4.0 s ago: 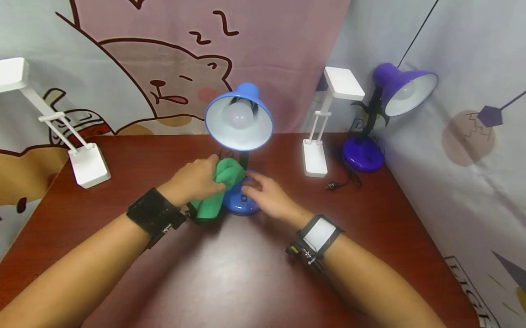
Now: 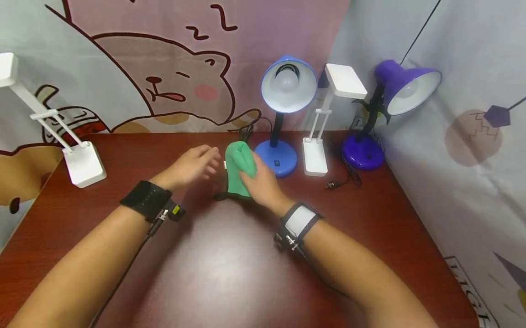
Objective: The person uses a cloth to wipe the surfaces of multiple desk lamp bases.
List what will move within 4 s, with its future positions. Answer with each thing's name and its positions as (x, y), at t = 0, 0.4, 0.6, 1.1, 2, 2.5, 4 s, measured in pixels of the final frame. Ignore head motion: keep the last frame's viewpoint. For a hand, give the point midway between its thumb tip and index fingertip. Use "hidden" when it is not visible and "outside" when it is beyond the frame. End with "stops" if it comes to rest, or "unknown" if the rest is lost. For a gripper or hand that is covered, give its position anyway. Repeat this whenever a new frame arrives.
green cloth: (238, 169) (267, 162) (264, 165) (257, 173) (260, 183) (232, 203) (220, 225)
white folding desk lamp: (44, 115) (43, 115) (43, 115) (84, 120) (214, 161) stops
left hand: (213, 153) (102, 151) (99, 159) (134, 171) (237, 222) (210, 192) (212, 192)
right hand: (241, 160) (270, 152) (269, 155) (262, 165) (264, 175) (236, 202) (219, 228)

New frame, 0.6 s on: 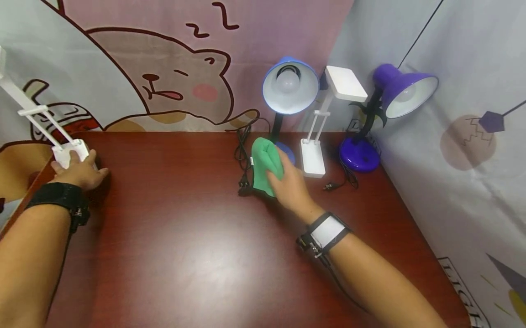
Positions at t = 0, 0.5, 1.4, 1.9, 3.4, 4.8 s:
green cloth: (265, 166) (257, 174) (260, 184) (231, 205) (219, 226) (242, 203)
white folding desk lamp: (33, 111) (78, 118) (215, 161) stops
left hand: (92, 158) (129, 171) (237, 224) (208, 192) stops
right hand: (269, 156) (262, 166) (264, 176) (236, 203) (218, 230) (235, 186)

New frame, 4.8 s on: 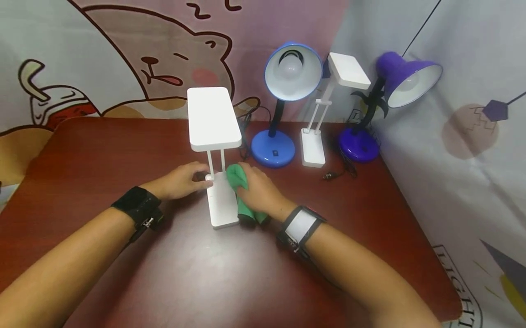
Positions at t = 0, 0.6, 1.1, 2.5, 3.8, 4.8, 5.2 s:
green cloth: (242, 191) (242, 197) (247, 217) (184, 187) (204, 166) (195, 163) (154, 154)
white folding desk lamp: (215, 149) (215, 149) (215, 149) (215, 149) (215, 149) (216, 148) (215, 122)
left hand: (209, 181) (209, 181) (209, 181) (180, 174) (207, 149) (192, 151) (147, 146)
right hand: (235, 174) (235, 184) (239, 207) (218, 208) (220, 208) (218, 214) (209, 186)

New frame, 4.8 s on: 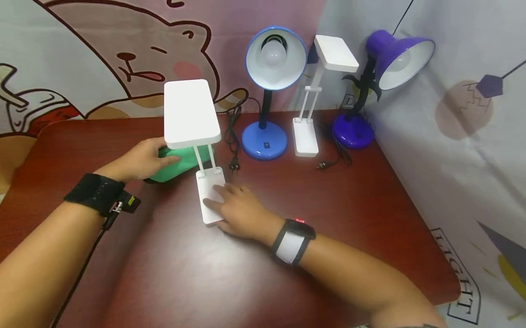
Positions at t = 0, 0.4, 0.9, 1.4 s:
green cloth: (181, 161) (136, 155) (152, 154) (188, 172)
white folding desk lamp: (199, 145) (197, 117) (196, 87) (193, 85)
left hand: (177, 149) (128, 147) (146, 147) (189, 165)
right hand: (207, 213) (197, 184) (196, 147) (193, 164)

